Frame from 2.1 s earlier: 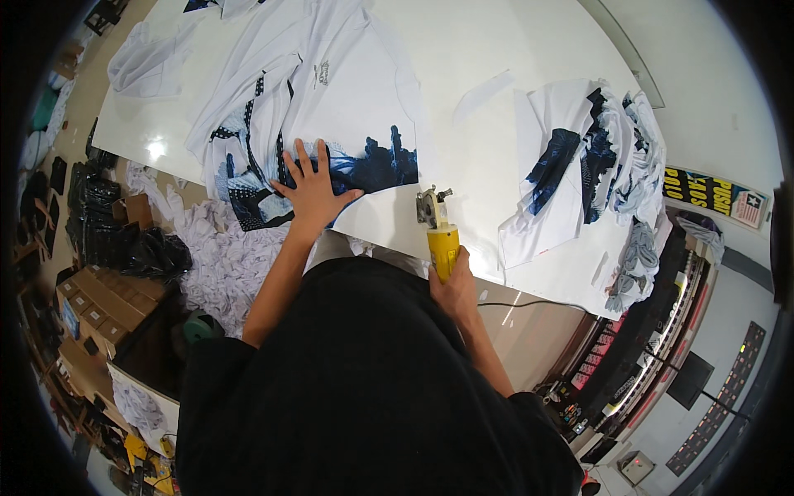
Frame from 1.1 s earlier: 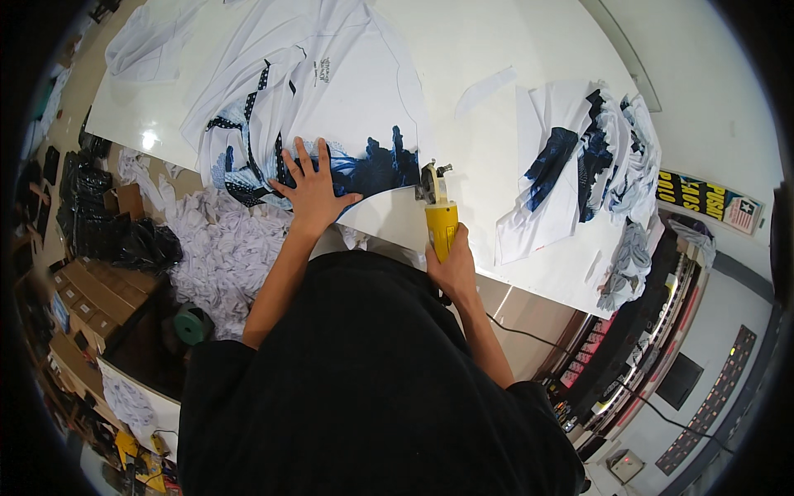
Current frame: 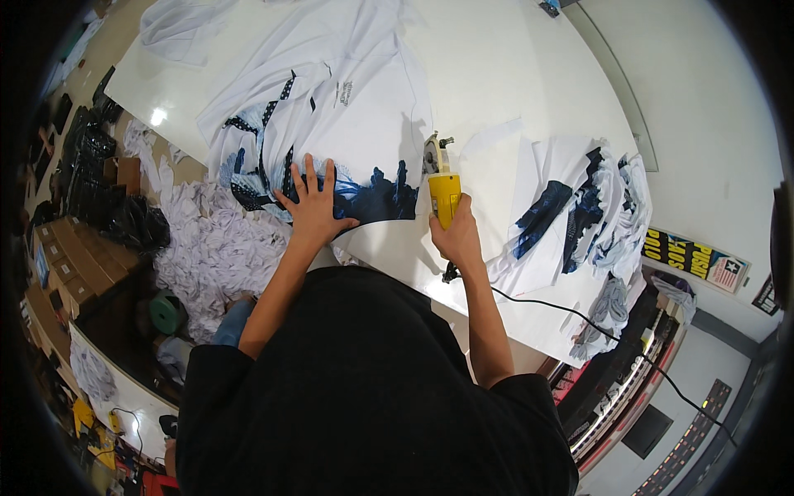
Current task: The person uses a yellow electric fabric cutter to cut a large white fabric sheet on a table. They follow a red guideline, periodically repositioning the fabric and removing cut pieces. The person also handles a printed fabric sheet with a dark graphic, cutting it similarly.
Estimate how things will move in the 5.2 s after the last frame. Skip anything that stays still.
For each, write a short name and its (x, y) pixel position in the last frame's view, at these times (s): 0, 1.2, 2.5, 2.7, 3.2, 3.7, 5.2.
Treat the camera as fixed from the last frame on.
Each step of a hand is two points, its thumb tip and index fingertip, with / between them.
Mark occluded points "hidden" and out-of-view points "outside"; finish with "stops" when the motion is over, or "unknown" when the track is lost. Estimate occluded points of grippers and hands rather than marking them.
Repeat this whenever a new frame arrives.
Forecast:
yellow electric fabric cutter: (443, 187) (438, 117) (528, 269) (513, 261) (466, 223) (442, 193) (497, 84)
white shirt panel with blue marlin print: (330, 134) (325, 126) (420, 111) (403, 61) (393, 68) (382, 77) (380, 76)
left hand: (354, 226)/(329, 162) (351, 230)/(327, 163) (457, 69)/(447, 44) (428, 35)/(417, 7) unknown
right hand: (435, 216)/(456, 200) (441, 148)/(456, 132) (512, 276)/(522, 271) (499, 272)/(510, 267) (453, 248)/(476, 237) (426, 217)/(449, 211) (480, 99)/(500, 104)

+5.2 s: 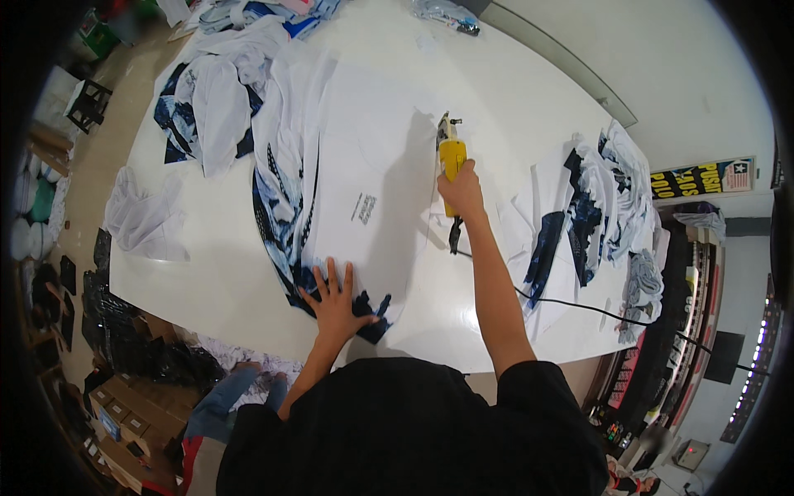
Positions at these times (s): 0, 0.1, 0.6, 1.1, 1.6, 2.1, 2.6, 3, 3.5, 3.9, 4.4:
yellow electric fabric cutter: (452, 151) (453, 130) (488, 210) (568, 297) (545, 293) (488, 289) (450, 309) (443, 301) (435, 284) (426, 258) (422, 230)
white shirt panel with blue marlin print: (341, 198) (343, 206) (323, 224) (439, 230) (379, 154) (350, 179) (337, 202) (334, 204) stops
white fabric offcut: hidden (444, 193) (463, 209) (482, 320) stops
left hand: (373, 324)/(347, 266) (364, 337)/(340, 279) (319, 213)/(280, 190) (453, 284)/(474, 260) (353, 126)/(327, 108) (351, 268)/(309, 218) (358, 298)/(324, 240) unknown
right hand: (442, 177)/(462, 170) (442, 150)/(464, 145) (475, 218)/(486, 216) (551, 306)/(562, 301) (529, 307)/(539, 300) (481, 315)/(498, 296) (453, 335)/(466, 313) (445, 328)/(460, 299) (438, 310)/(452, 288) (425, 286)/(441, 266) (415, 259)/(434, 245)

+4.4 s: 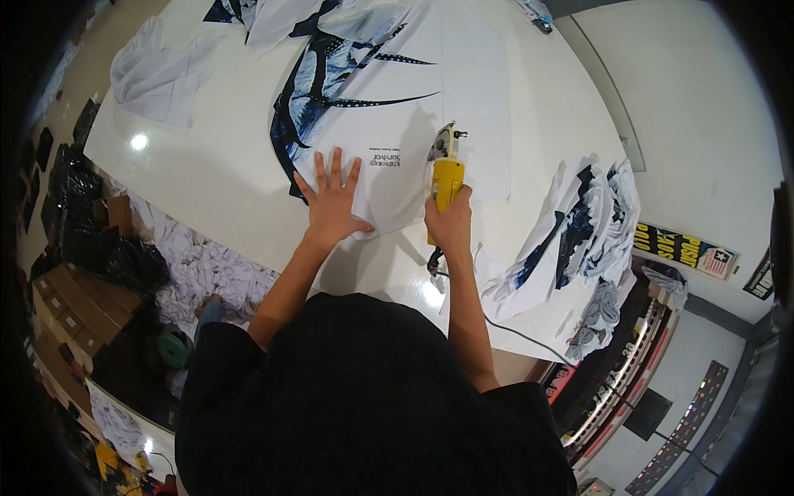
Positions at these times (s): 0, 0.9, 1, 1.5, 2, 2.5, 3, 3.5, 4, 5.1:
yellow electric fabric cutter: (448, 175) (463, 170) (464, 172) (463, 162) (466, 126) (467, 78) (466, 34) (461, 1) (478, 207) (480, 339)
white shirt panel with blue marlin print: (365, 123) (364, 125) (364, 125) (358, 124) (360, 122) (361, 123) (360, 122) (357, 118) (358, 108) (363, 134)
right hand: (433, 200)/(453, 194) (449, 190)/(471, 186) (451, 193)/(472, 188) (453, 189)/(472, 179) (454, 155)/(472, 146) (457, 106)/(474, 100) (456, 61)/(473, 56) (450, 23)/(470, 20) (458, 222)/(478, 212) (458, 343)/(475, 336)

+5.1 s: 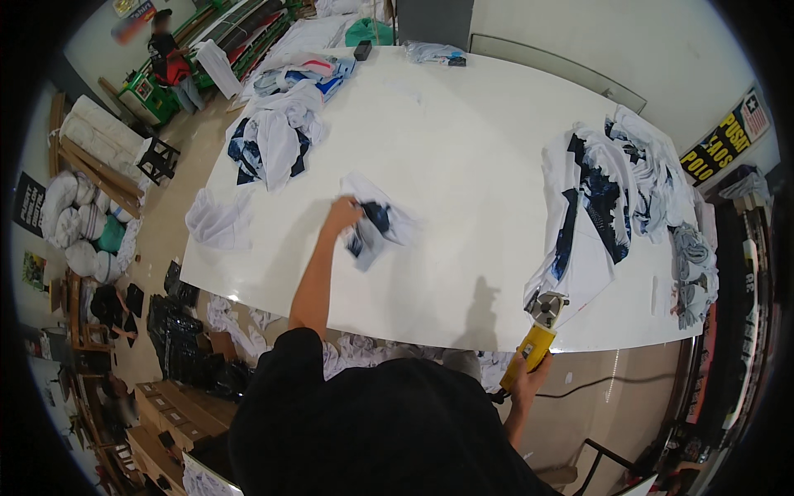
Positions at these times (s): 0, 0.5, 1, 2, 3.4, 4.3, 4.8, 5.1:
yellow electric fabric cutter: (536, 341) (551, 337) (584, 331) (609, 305) (618, 282) stops
white shirt panel with blue marlin print: (373, 223) (342, 110) stops
white fabric sheet with dark coral graphic: (583, 223) (583, 223) (570, 229) (489, 193) (496, 249) (511, 139) (497, 184) (493, 191)
left hand: (358, 210)/(354, 204) (429, 182)/(420, 161) (501, 301)/(507, 265) (398, 146)/(386, 129) (274, 178)/(265, 154) (304, 199)/(316, 174) (362, 259)/(368, 247) (379, 252)/(371, 233)
right hand: (520, 357)/(539, 344) (534, 348)/(549, 339) (568, 342)/(583, 337) (607, 305)/(603, 311) (591, 217)/(590, 207) (641, 203)/(641, 191) (620, 235)/(622, 238) (585, 234)/(593, 222)

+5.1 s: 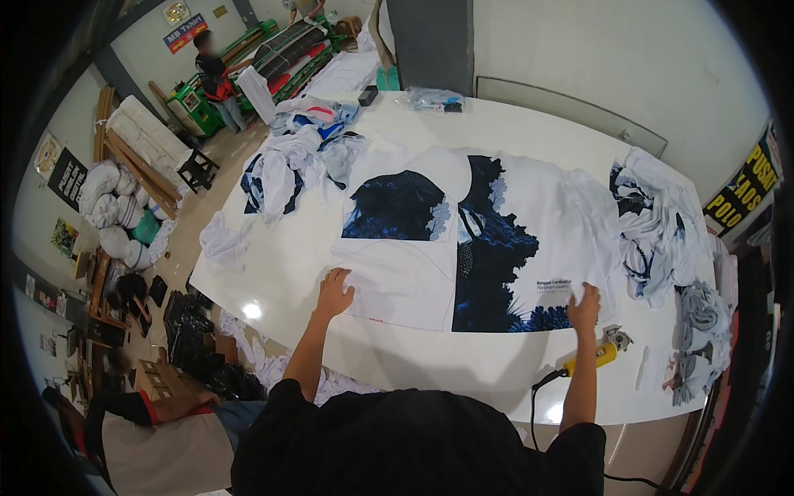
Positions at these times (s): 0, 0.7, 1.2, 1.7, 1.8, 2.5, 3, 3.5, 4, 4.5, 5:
yellow electric fabric cutter: (597, 356) (597, 356) (599, 354) (593, 357) (594, 357) (592, 372) (515, 378) (466, 388) (459, 383) (460, 364) (462, 345)
white fabric sheet with dark coral graphic: (471, 246) (474, 247) (474, 249) (474, 249) (474, 249) (474, 249) (473, 250) hidden hidden hidden (477, 269)
right hand: (573, 298)/(585, 285) (547, 318)/(563, 301) (590, 339)/(610, 337) (602, 344)/(596, 358) (601, 343)/(592, 358) (593, 369)/(585, 368) (510, 387)/(520, 383) (461, 409)/(486, 399) (453, 401)/(475, 395) (456, 383)/(477, 378) (461, 366)/(482, 360)

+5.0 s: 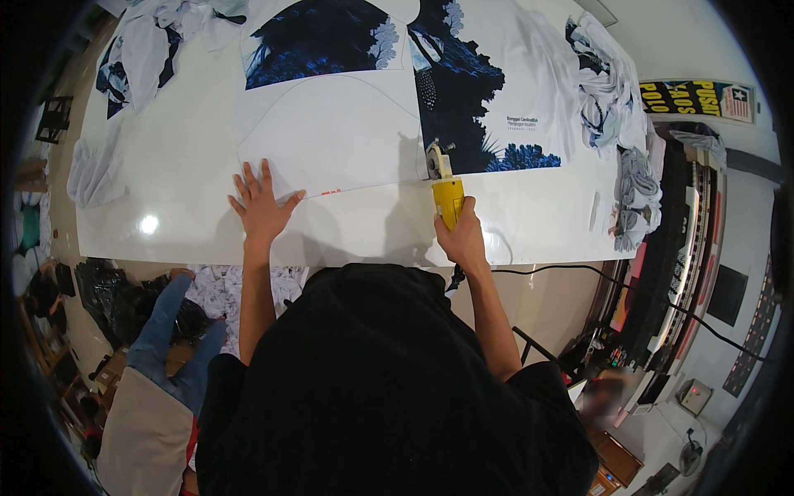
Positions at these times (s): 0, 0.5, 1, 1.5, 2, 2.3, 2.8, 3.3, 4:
yellow electric fabric cutter: (447, 193) (444, 154) (439, 115) (434, 75) (430, 46) (427, 29) outside (455, 7) (443, 172)
white fabric sheet with dark coral graphic: (428, 99) (422, 96) (421, 93) (420, 95) (422, 93) (422, 93) (464, 93) (504, 97) (504, 97)
white fabric piece with dark sleeve print: hidden hidden hidden hidden hidden hidden hidden (297, 121) (280, 160)
right hand: (440, 216)/(460, 206) (438, 180)/(458, 170) (434, 139)/(456, 132) (429, 97)/(450, 88) (423, 66)/(446, 57) (421, 48)/(443, 40) outside (442, 12)/(462, 12) (443, 193)/(458, 175)

